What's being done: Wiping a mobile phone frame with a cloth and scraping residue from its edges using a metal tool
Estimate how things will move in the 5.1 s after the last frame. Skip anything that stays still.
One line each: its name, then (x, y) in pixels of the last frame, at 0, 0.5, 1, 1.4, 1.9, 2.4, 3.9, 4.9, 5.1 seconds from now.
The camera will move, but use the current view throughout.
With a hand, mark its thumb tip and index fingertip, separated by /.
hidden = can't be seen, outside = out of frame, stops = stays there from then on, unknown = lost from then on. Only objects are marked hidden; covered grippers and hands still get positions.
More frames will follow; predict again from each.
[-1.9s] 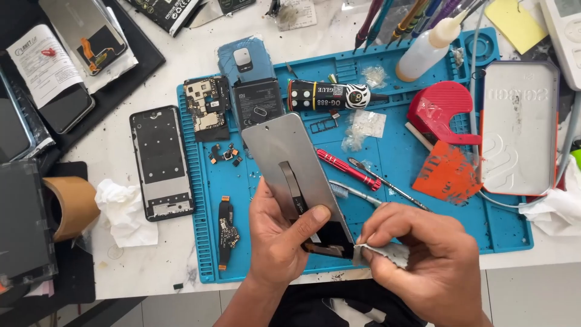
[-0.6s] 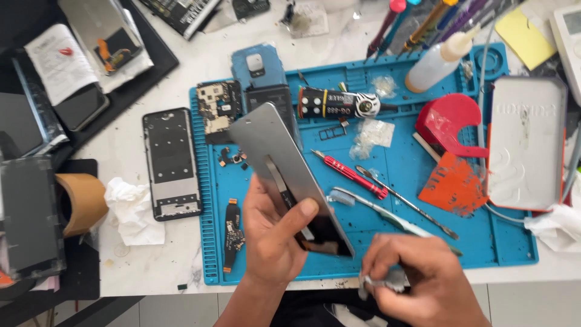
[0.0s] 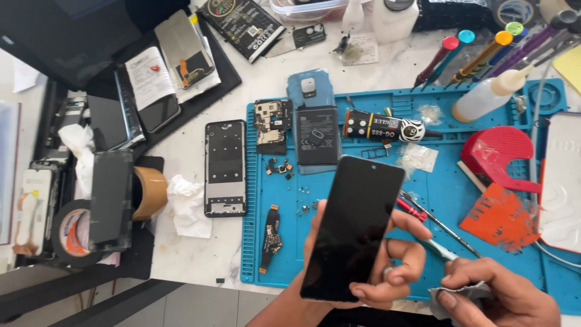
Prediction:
phone display panel with silver back: (352, 229) (366, 239) (392, 273) (397, 235) (299, 127) (322, 127) (334, 147) stops
small grey cloth: (458, 298) (478, 297) (506, 264) (557, 257) (502, 267) (499, 280) (439, 208) (513, 223) (548, 242)
black and silver phone frame: (225, 169) (225, 169) (225, 169) (225, 169) (225, 169) (225, 169) (208, 165) (357, 253) (356, 258)
thin metal scraping tool: (440, 224) (440, 224) (440, 224) (440, 224) (440, 224) (440, 224) (440, 221) (546, 239) (532, 261)
left hand: (328, 200)/(423, 236) (344, 207)/(431, 267) (361, 234)/(449, 307) (398, 242)/(388, 219) (305, 125)/(290, 110) (319, 144)/(293, 109) (211, 176)/(198, 163) (351, 286)/(331, 242) (329, 293)/(348, 266)
right hand: (437, 294)/(448, 287) (458, 288)/(457, 277) (451, 249)/(470, 211) (557, 235)/(556, 229) (497, 247)/(499, 239) (491, 257)/(496, 250) (455, 248)/(464, 243) (546, 280)/(554, 270) outside

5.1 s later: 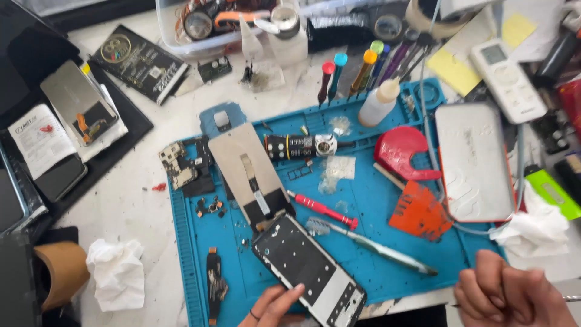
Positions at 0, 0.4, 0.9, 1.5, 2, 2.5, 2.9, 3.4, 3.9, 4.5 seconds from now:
small grey cloth: (458, 219) (536, 251) stops
black and silver phone frame: (309, 271) (315, 278) (323, 275) (323, 274) (321, 273) (325, 276) (323, 275) (322, 274) stops
thin metal scraping tool: (433, 254) (423, 324) (424, 317) (428, 316) (429, 311) (454, 316) (439, 315) stops
left hand: (291, 314)/(302, 282) (326, 313)/(319, 309) (346, 312)/(355, 297) (356, 304)/(355, 298) (356, 304)/(355, 297) (358, 306)/(357, 300) (355, 306)/(355, 299) (355, 303)/(355, 297) (355, 305)/(354, 298) (349, 304)/(353, 296)
right hand: (530, 273)/(518, 314) (428, 315)/(394, 310) (392, 292)/(396, 294) (385, 292)/(393, 288) (388, 290)/(396, 286) (394, 280)/(405, 285) (390, 284)/(400, 286) (391, 285)/(401, 286) (393, 285)/(405, 288) (390, 281)/(405, 289)

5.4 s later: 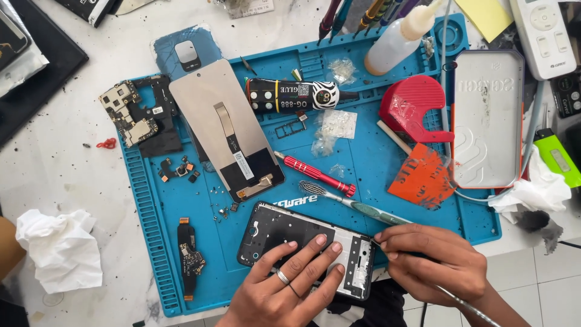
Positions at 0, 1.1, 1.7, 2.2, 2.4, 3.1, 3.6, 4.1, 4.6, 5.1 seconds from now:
thin metal scraping tool: (436, 285) (431, 287) (416, 281) (434, 286) (428, 284) (421, 277) (423, 276) (414, 279) (418, 276) (422, 278)
right hand: (384, 252)/(399, 263) (381, 254)/(391, 258) (365, 254)/(375, 252) (381, 253)/(389, 258) (375, 253)/(382, 257) (372, 251)/(387, 255) (373, 250)/(386, 254) (361, 249)/(375, 253) (366, 250)/(379, 253) (370, 251)/(386, 256)

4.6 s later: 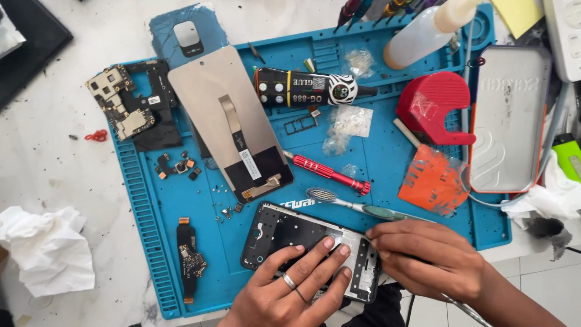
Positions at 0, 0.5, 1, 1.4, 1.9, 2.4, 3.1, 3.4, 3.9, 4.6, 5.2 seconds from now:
thin metal scraping tool: (436, 290) (440, 292) (446, 282) (438, 282) (421, 280) (433, 282) (425, 287) (430, 289) (434, 289) stops
right hand: (379, 259)/(392, 262) (385, 261)/(401, 266) (398, 256)/(411, 263) (390, 257)/(402, 262) (366, 251)/(383, 253) (383, 255)/(394, 260) (374, 257)/(390, 259) (378, 259)/(388, 259) (381, 262)/(389, 261) (385, 262)/(396, 263) (381, 258)/(398, 263)

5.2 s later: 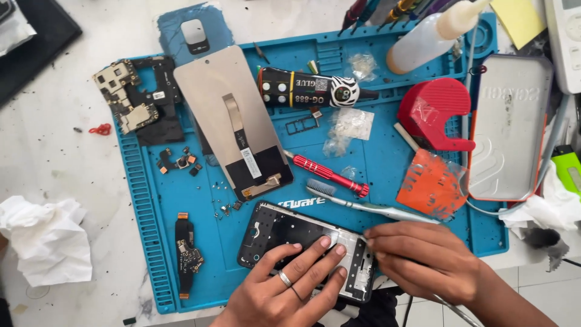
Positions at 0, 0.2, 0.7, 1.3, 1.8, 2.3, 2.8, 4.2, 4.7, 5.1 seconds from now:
thin metal scraping tool: (430, 292) (431, 293) (410, 290) (423, 292) (419, 292) (403, 285) (407, 288) (396, 285) (385, 278) (386, 279)
left hand: (343, 289)/(345, 278) (345, 289)/(345, 278) (343, 289)/(344, 279) (336, 292)/(343, 279) (336, 292)/(342, 278) (321, 266)/(326, 261) (317, 267)/(323, 256) (312, 267)/(321, 256) stops
right hand: (377, 259)/(394, 265) (376, 259)/(393, 265) (354, 251)/(373, 257) (369, 261)/(382, 264) (364, 261)/(377, 263) (348, 248)/(364, 256) (349, 250)/(367, 257) (340, 247)/(354, 250) (328, 240)/(348, 247) (329, 243)/(349, 249)

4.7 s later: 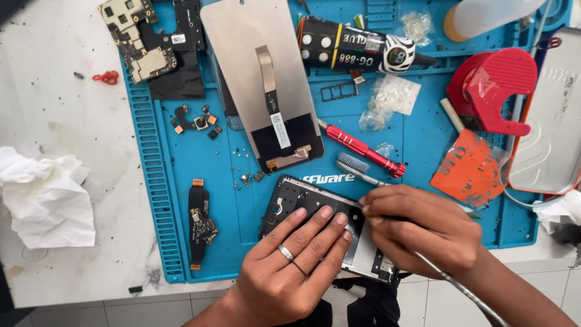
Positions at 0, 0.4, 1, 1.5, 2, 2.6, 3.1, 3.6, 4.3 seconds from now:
thin metal scraping tool: (434, 267) (436, 268) (460, 274) (456, 275) (447, 271) (459, 276) (440, 278) (434, 277) (434, 285)
left hand: (345, 250)/(354, 236) (344, 249)/(354, 237) (346, 250)/(354, 238) (348, 252)/(355, 239) (343, 250)/(354, 239) (346, 249)/(353, 241) (339, 241)/(342, 243) stops
right hand: (369, 221)/(389, 230) (369, 225)/(390, 233) (395, 235)/(413, 242) (389, 232)/(408, 239) (378, 225)/(395, 233) (394, 234)/(405, 241) (381, 236)/(400, 252) (381, 236)/(399, 252) (384, 243)/(408, 264)

